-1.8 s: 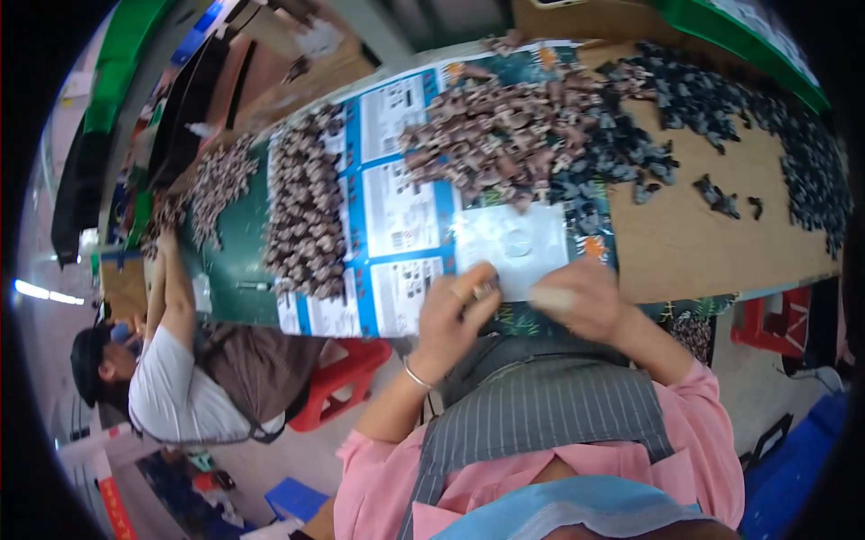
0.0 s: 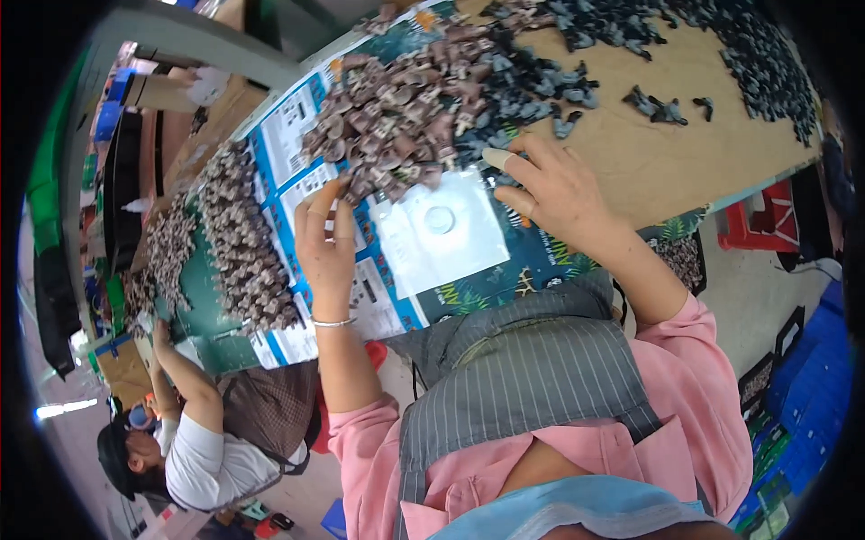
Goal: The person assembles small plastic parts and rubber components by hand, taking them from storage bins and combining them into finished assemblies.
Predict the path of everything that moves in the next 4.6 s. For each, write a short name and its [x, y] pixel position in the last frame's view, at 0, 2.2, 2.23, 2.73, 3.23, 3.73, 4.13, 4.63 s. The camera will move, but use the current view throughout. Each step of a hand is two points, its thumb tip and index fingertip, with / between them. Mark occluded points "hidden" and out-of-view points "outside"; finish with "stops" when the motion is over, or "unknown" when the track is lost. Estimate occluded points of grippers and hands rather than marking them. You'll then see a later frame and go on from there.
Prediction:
brown toy torso: [351, 190] [409, 246] [411, 245] [429, 245] [398, 289] [360, 275] [329, 263] [292, 249]
gray and black toy legs: [503, 177] [437, 216] [439, 212] [435, 235] [423, 284] [376, 266] [342, 252] [304, 237]
left hand: [343, 205]/[336, 184] [403, 261]/[389, 234] [405, 260]/[391, 233] [414, 256]/[407, 224] [407, 300]/[392, 275] [425, 287]/[416, 280] [427, 291]/[414, 275] [306, 246]/[279, 232]
right hand: [508, 189]/[508, 167] [458, 228]/[459, 221] [458, 227]/[459, 221] [451, 259]/[457, 242] [433, 310]/[435, 297] [410, 304]/[418, 288] [421, 306]/[418, 297] [549, 199]/[547, 177]

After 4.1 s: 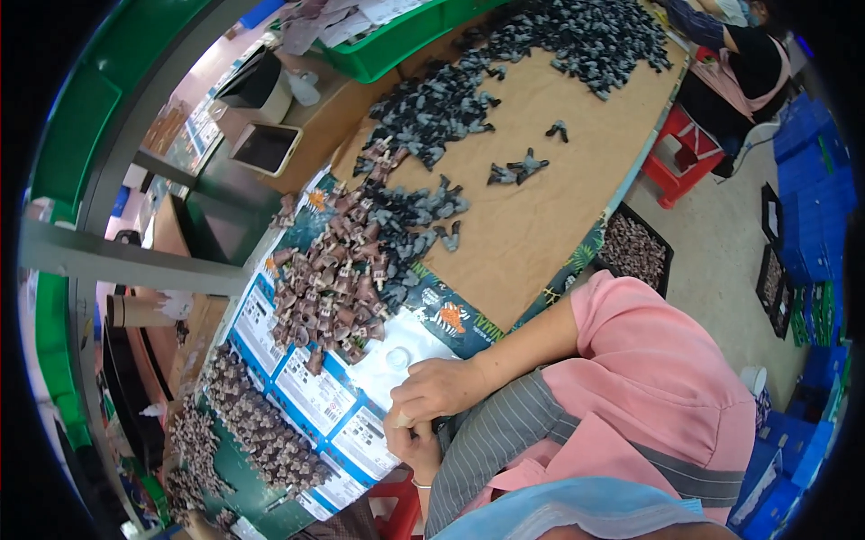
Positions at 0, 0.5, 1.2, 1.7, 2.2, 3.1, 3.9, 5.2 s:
brown toy torso: [334, 414] [301, 412] [238, 365] hidden hidden hidden hidden hidden
gray and black toy legs: [340, 403] [306, 400] [246, 363] hidden hidden hidden hidden hidden
brown toy torso: [315, 360] [315, 360] [315, 360] [330, 364] [354, 408] [361, 404] [384, 399] [387, 399]
gray and black toy legs: [450, 238] [450, 238] [450, 238] [450, 238] [453, 252] [458, 278] [393, 351] [401, 395]
left hand: [421, 407]/[404, 400] [310, 407]/[285, 402] [240, 367]/[228, 355] [339, 370]/[320, 353] [350, 414]/[318, 390] [351, 413]/[333, 396] [389, 404]/[372, 390] [398, 404]/[376, 386]
right hand: [417, 421]/[411, 415] [472, 297]/[460, 284] [467, 289]/[458, 278] [466, 293]/[458, 283] [464, 257]/[469, 248] [468, 290]/[471, 271] [423, 349]/[409, 347] [429, 401]/[420, 394]

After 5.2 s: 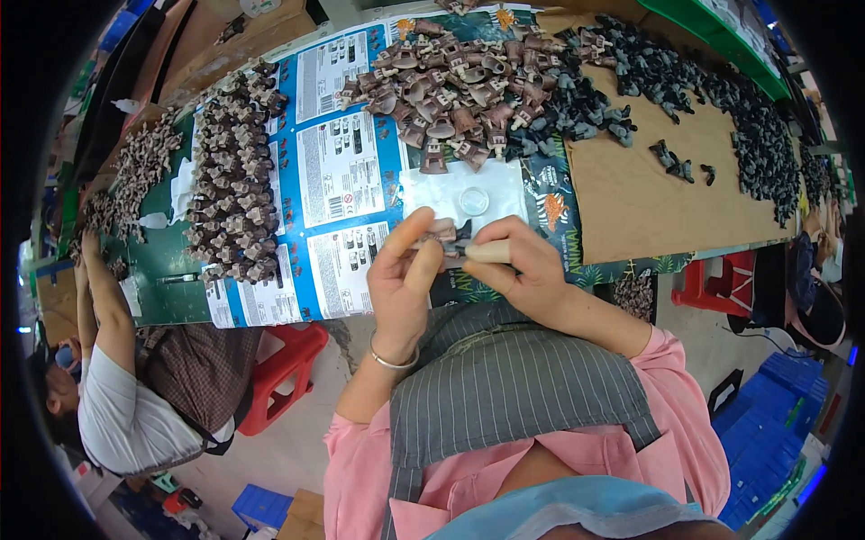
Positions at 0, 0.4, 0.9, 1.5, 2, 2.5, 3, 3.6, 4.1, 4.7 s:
brown toy torso: [441, 235] [386, 204] [325, 173] [270, 146] [243, 122] hidden hidden hidden hidden hidden
gray and black toy legs: [461, 242] [402, 204] [341, 168] [290, 140] [268, 113] hidden hidden hidden hidden hidden
brown toy torso: hidden hidden hidden hidden hidden [328, 104] [346, 194] [385, 236] [398, 239] [422, 239]
gray and black toy legs: [664, 154] [664, 154] [664, 154] [664, 154] [664, 154] [664, 154] [655, 154] [596, 190] [582, 187] [472, 197]
left hand: [435, 250]/[427, 214] [459, 273]/[454, 236] [464, 277]/[456, 238] [296, 143]/[277, 118] [266, 120]/[255, 96] [335, 107]/[331, 92] [321, 203]/[326, 179] [363, 246]/[365, 216] [373, 248]/[375, 217] [415, 250]/[413, 221]
right hand: [469, 271]/[473, 256] [460, 279]/[455, 259] [461, 279]/[451, 264] [571, 197]/[576, 186] [568, 198]/[575, 189] [557, 209]/[563, 197] [651, 161]/[655, 141] [609, 196]/[616, 192] [587, 202]/[597, 193] [485, 221]/[493, 208]

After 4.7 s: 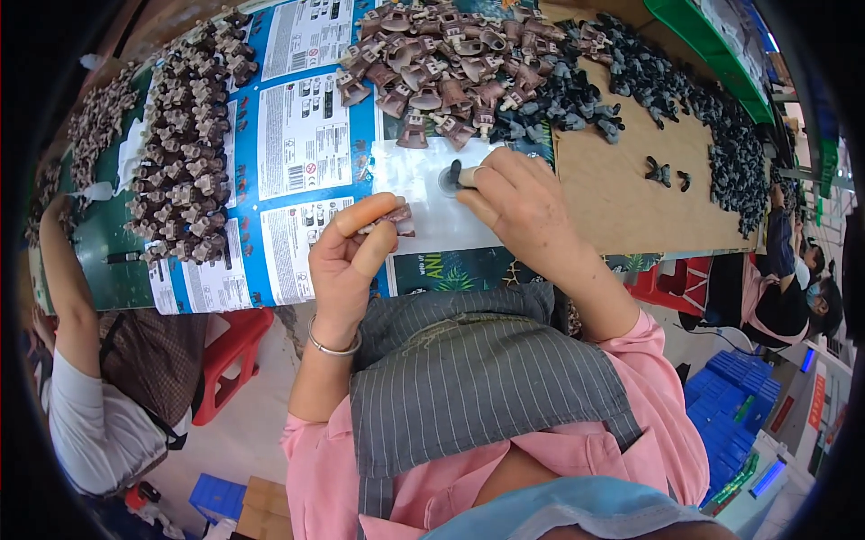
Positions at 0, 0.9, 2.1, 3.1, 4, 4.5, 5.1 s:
brown toy torso: [393, 219] [430, 213] hidden [228, 82] [261, 82] [267, 101] [275, 124]
gray and black toy legs: [454, 177] [454, 209] hidden [253, 70] [273, 69] [265, 94] [258, 123]
left hand: [385, 230]/[385, 198] [423, 220]/[421, 187] [442, 260]/[442, 217] [238, 95]/[236, 65] [295, 168]/[298, 148] [278, 87]/[275, 80] [304, 192]/[294, 174]
right hand: [464, 204]/[475, 191] [459, 234]/[467, 214] [450, 259]/[442, 236] [579, 192]/[585, 179] [575, 190]/[582, 177] [556, 162]/[558, 145] [291, 134]/[270, 108]

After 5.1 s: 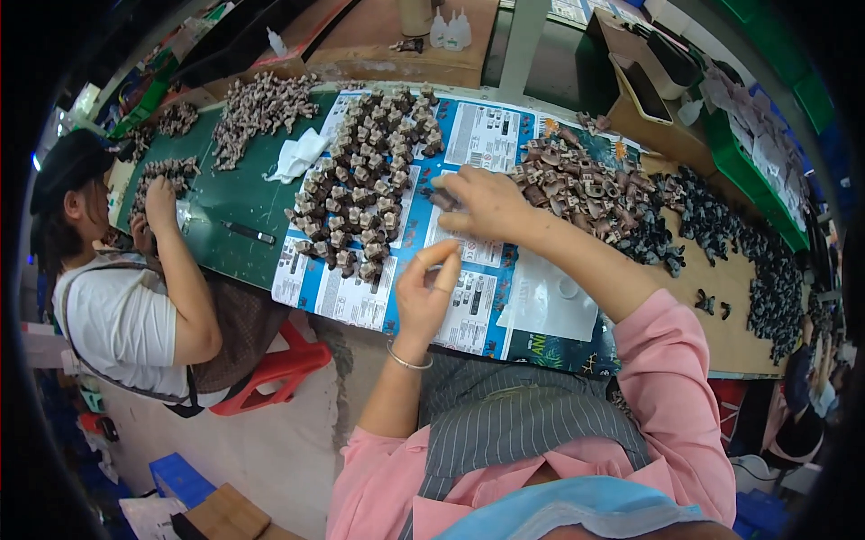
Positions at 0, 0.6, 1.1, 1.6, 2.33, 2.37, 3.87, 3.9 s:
brown toy torso: [445, 200] [437, 176] [429, 155] hidden hidden hidden hidden hidden
gray and black toy legs: [431, 193] [431, 179] [431, 166] hidden hidden hidden hidden hidden
brown toy torso: hidden hidden hidden [502, 193] [494, 244] [494, 246] [493, 275] [492, 276]
gray and black toy legs: [704, 301] [704, 301] [704, 301] [697, 295] [664, 290] [660, 289] [653, 279] [653, 279]
left hand: [456, 260]/[453, 244] [463, 272]/[462, 258] [456, 268]/[452, 251] [487, 198]/[497, 182] [473, 252]/[482, 223] [476, 255]/[485, 226] [481, 286]/[481, 255] [482, 287]/[481, 256]
right hand: [451, 212]/[441, 185] [431, 166]/[440, 153] [500, 153]/[504, 138] [687, 296]/[693, 290] [670, 304]/[674, 290] [666, 304]/[671, 290] [595, 314]/[606, 296] [594, 312]/[606, 296]

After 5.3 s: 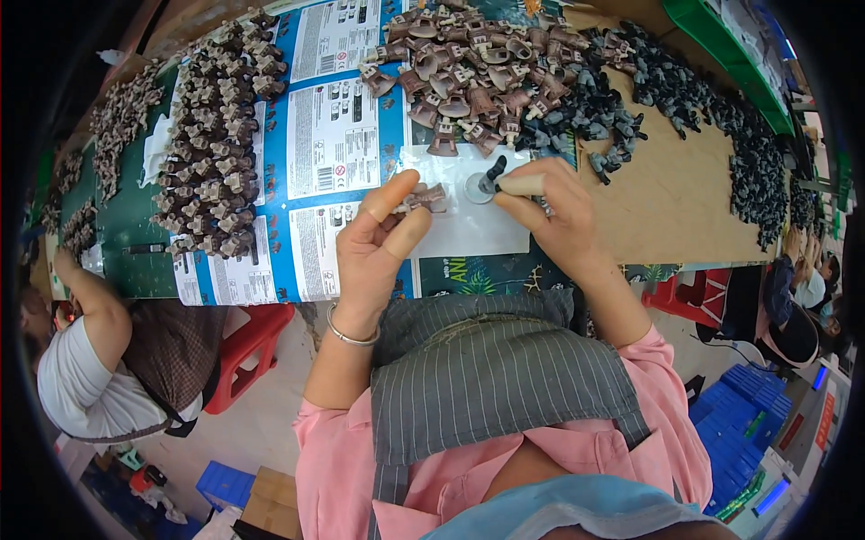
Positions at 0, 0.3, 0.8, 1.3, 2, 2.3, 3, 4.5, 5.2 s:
brown toy torso: [426, 200] [467, 194] [432, 216] [355, 169] [275, 124] [243, 114] hidden hidden hidden
gray and black toy legs: [491, 178] [499, 191] [463, 224] [379, 169] [294, 120] hidden hidden hidden hidden
brown toy torso: [380, 84] [380, 84] [380, 84] [380, 84] [380, 84] [380, 84] hidden [390, 204] [447, 195]
gray and black toy legs: hidden hidden hidden hidden hidden [591, 160] [594, 153] [492, 178] [485, 174]
left hand: [425, 222]/[409, 173] [454, 211]/[449, 167] [433, 230]/[425, 186] [445, 263]/[445, 225] [291, 126]/[262, 101] [264, 112]/[225, 83] [362, 100]/[379, 76] [395, 213]/[385, 180] [432, 198]/[429, 171]
right hand: [501, 198]/[509, 188] [510, 213]/[529, 196] [464, 257]/[474, 238] [446, 267]/[442, 248] [585, 182]/[597, 166] [599, 177]/[608, 160] [618, 170]/[620, 154] [503, 199]/[514, 185] [500, 196]/[509, 185]

